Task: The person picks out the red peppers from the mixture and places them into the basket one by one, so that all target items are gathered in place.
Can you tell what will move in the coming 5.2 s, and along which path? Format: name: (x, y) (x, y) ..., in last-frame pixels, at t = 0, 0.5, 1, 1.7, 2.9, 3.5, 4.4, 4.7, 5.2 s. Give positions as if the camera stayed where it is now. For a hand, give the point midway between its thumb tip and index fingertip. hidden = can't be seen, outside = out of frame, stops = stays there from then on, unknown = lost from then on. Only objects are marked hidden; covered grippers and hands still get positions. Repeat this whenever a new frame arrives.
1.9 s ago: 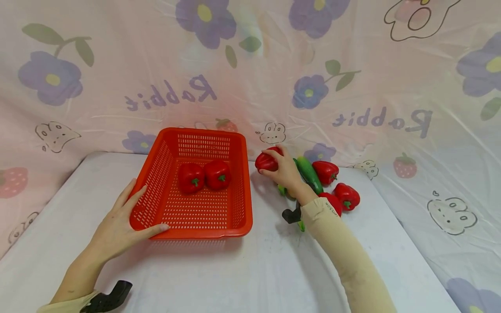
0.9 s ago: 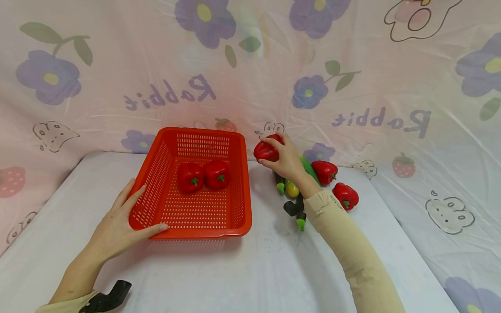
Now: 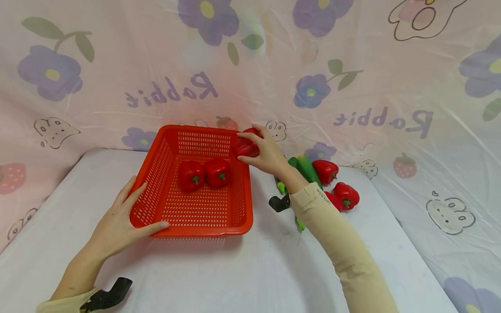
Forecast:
red bell pepper: (248, 143) (233, 146) (221, 147) (201, 155) (181, 177) (175, 186) (176, 199) (180, 202) (184, 201)
right hand: (240, 147) (225, 148) (214, 148) (192, 159) (173, 181) (167, 190) (170, 205) (174, 202) (178, 197)

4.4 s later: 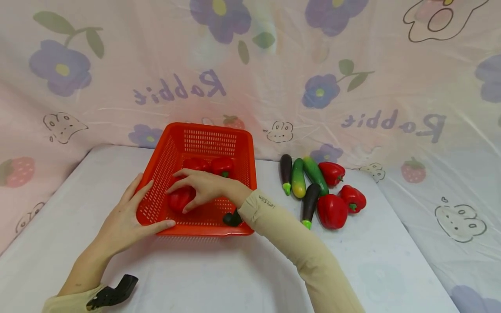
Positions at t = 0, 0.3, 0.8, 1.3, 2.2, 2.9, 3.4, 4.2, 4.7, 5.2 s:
right hand: (176, 203) (180, 201) (184, 196) (187, 193) (200, 184) (213, 183) (222, 184) (238, 180) (245, 182) (254, 182)

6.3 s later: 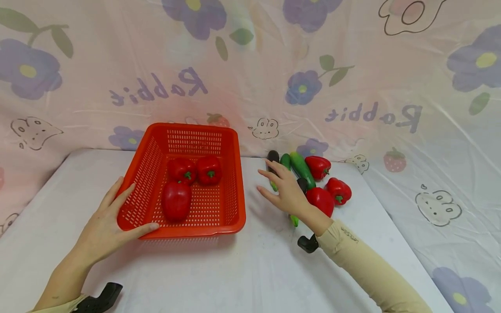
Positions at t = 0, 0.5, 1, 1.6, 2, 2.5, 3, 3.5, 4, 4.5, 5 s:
right hand: (260, 181) (268, 184) (277, 188) (288, 190) (293, 190) (298, 190) (304, 192) (309, 195) (312, 199) (314, 205) (312, 208)

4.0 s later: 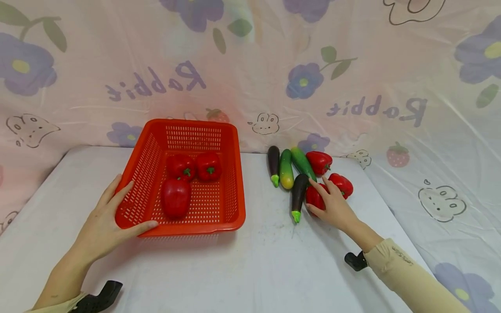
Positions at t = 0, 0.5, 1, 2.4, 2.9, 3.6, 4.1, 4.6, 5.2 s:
red bell pepper: (317, 199) (317, 200) (316, 200) (308, 182) (297, 177) (280, 167) (265, 162) (249, 156) (236, 154)
right hand: (313, 195) (315, 201) (313, 204) (304, 183) (293, 178) (275, 170) (261, 164) (247, 156) (231, 155)

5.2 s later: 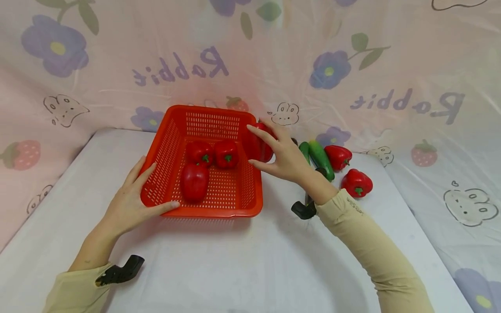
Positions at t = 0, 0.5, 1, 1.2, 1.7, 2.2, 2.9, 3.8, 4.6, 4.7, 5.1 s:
red bell pepper: (260, 143) (248, 148) (239, 156) (236, 159) (232, 164) (228, 168) (225, 174) (229, 182) stops
right hand: (251, 146) (241, 150) (232, 157) (229, 160) (225, 166) (221, 173) (218, 179) (219, 176) (233, 166) (235, 166) (243, 165)

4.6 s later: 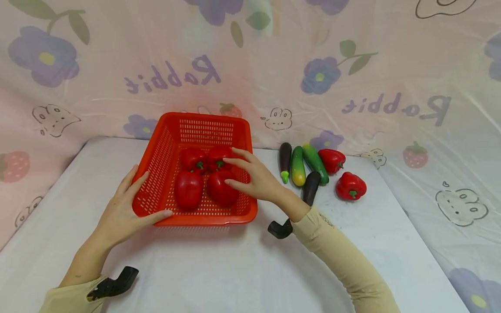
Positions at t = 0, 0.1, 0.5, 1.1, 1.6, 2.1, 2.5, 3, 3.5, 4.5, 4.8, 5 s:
right hand: (227, 171) (228, 171) (237, 170) (248, 171) (262, 171) (273, 174) (281, 177) (290, 178) (297, 179) (315, 180) (321, 181) (324, 181)

